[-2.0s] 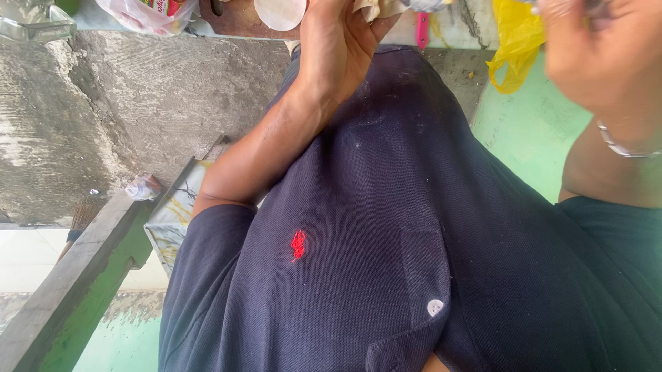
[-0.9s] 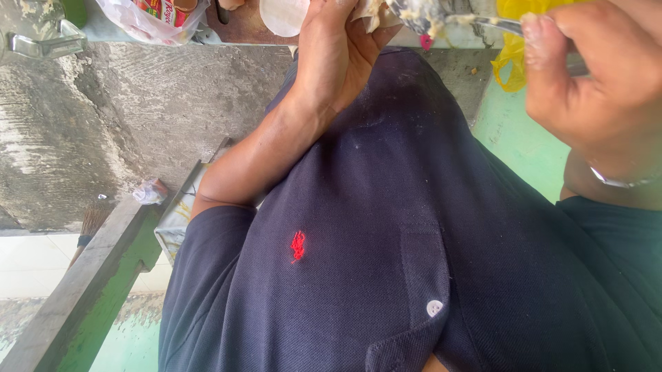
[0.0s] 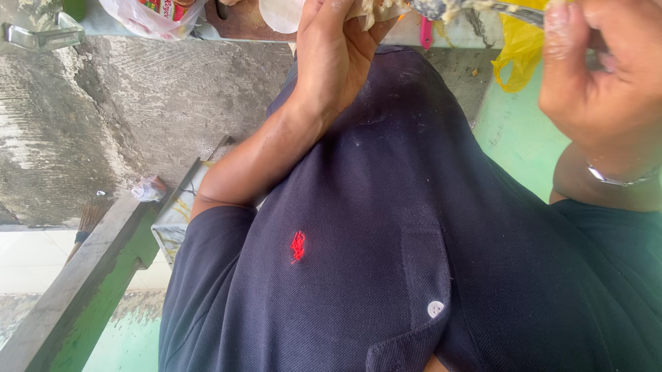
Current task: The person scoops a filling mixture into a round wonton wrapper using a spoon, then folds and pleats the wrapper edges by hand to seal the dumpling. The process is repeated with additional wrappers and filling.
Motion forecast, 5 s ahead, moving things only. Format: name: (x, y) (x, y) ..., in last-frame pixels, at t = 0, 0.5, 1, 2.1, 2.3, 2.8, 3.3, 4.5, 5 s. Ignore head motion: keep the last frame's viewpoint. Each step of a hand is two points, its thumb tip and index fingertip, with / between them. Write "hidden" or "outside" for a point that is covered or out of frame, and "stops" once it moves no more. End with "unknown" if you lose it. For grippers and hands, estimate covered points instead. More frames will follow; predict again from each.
metal spoon: (491, 6) (575, 5) (512, 11) (479, 15) (499, 10) outside (476, 24) (484, 14) (474, 11)
pleated filled dumpling: (379, 8) (370, 9) (382, 19) (374, 16) (371, 8) (376, 5) outside outside outside
left hand: outside outside outside outside/(367, 2) outside outside stops
right hand: (556, 36)/(560, 42) (581, 28)/(576, 35) (592, 30)/(594, 20) (549, 45)/(561, 32) (553, 40)/(571, 24) (553, 34)/(578, 17) (537, 33)/(566, 17) (556, 44)/(571, 30) (551, 41)/(564, 26)

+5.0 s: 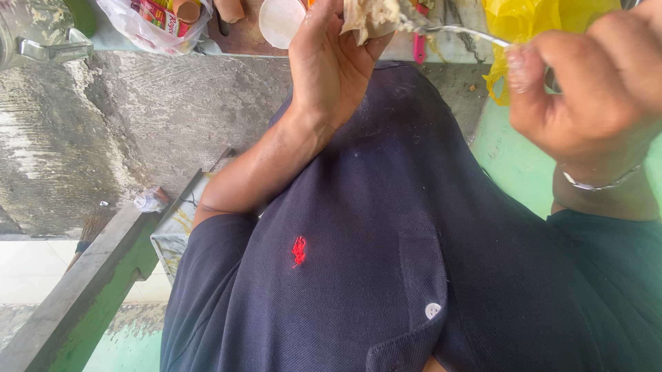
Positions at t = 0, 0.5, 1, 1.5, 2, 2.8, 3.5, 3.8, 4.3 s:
metal spoon: (463, 30) (466, 29) (466, 18) (512, 13) (478, 39) (478, 30) (495, 15) (477, 28) (477, 29)
pleated filled dumpling: (370, 16) (367, 19) (373, 20) (373, 23) (400, 60) (392, 43) (384, 26) (376, 23) (396, 37)
left hand: outside outside/(369, 2) outside outside (357, 5)/(423, 28) outside/(415, 6) outside outside (356, 2)/(420, 12)
right hand: (536, 57)/(547, 44) (528, 52)/(537, 41) (533, 43)/(537, 34) (549, 43)/(553, 34) (555, 45)/(556, 36) (554, 48)/(553, 39) (563, 38)/(559, 30) (561, 39)/(557, 31) (574, 50)/(565, 43)

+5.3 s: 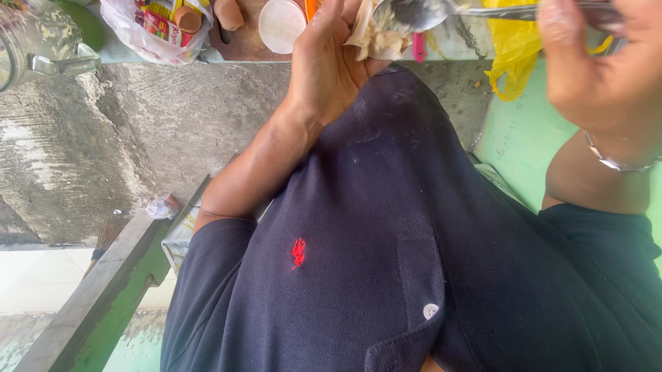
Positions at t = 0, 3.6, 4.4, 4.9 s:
metal spoon: (476, 12) outside (398, 16) (412, 24)
round wonton wrapper: (282, 26) (282, 26) (282, 26) (309, 24)
right hand: (573, 35)/(560, 30) outside/(521, 11) (399, 19)/(402, 29) (414, 27)/(413, 42)

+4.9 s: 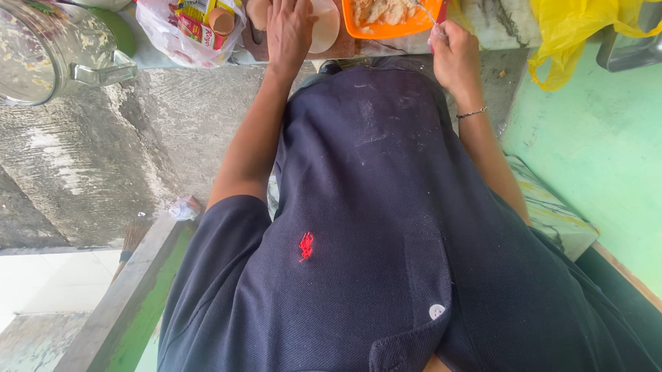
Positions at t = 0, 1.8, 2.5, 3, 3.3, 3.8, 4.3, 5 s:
metal spoon: (427, 13) (397, 14) (384, 20) (394, 20) (399, 20) (417, 12) (437, 18) (470, 36)
round wonton wrapper: (322, 25) (364, 29) (363, 35) (366, 44) (365, 39) (359, 35) outside hidden
left hand: (320, 16)/(311, 3) (364, 44)/(356, 51) (366, 49)/(356, 56) (371, 58)/(364, 55) (371, 53)/(363, 54) (353, 43)/(356, 47) outside (344, 4)/outside
right hand: (430, 17)/(429, 32) (410, 18)/(394, 3) (404, 29)/(392, 14) unknown

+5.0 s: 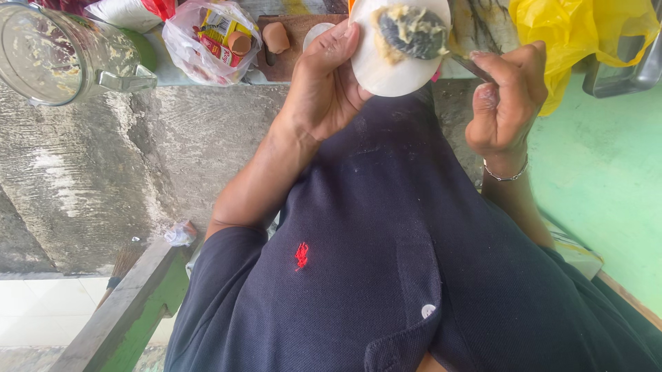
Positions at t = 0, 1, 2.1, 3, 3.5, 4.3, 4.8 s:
metal spoon: (455, 57) (488, 49) (396, 50) (395, 44) (423, 31) (423, 43) (450, 40)
round wonton wrapper: (398, 43) (402, 40) (376, 21) (368, 28) (376, 27) (379, 40) (366, 39)
left hand: (347, 25)/(384, 20) (352, 25)/(396, 12) (332, 13)/(371, 2) (357, 76)/(370, 16) (362, 53)/(371, 14) (361, 70)/(372, 21) (316, 46)/(356, 16)
right hand: (482, 82)/(477, 56) (507, 85)/(501, 54) (418, 75)/(411, 56) (426, 74)/(417, 50) (445, 63)/(442, 36) (467, 84)/(452, 58) (488, 71)/(476, 54)

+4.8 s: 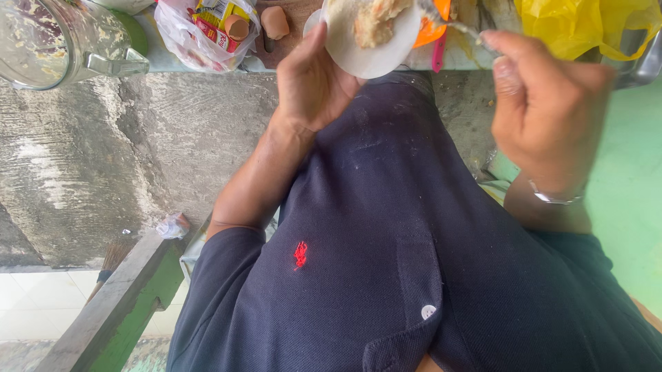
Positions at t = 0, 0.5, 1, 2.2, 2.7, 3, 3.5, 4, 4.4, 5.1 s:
metal spoon: (463, 29) (418, 54) (446, 55) (479, 17) (479, 19) (437, 38) (468, 29) (450, 37) (443, 35) (444, 31)
round wonton wrapper: (372, 27) (378, 26) (374, 30) (370, 34) (374, 39) (373, 41) (360, 34) (360, 35) (366, 41) (365, 43)
left hand: (319, 33)/(362, 2) (323, 9)/(371, 1) (318, 8)/outside (310, 29)/(360, 18) (333, 66)/(366, 21) (348, 65)/(373, 25) (298, 12)/outside (288, 11)/(368, 2) (309, 22)/(369, 10) (312, 21)/(361, 10)
right hand: (503, 63)/(491, 45) (455, 79)/(441, 59) (496, 77)/(475, 58) (541, 46)/(521, 38) (522, 42)/(505, 32) (482, 57)/(473, 40) (512, 54)/(493, 41) (492, 60)/(477, 52) (482, 62)/(466, 47) (488, 58)/(467, 44)

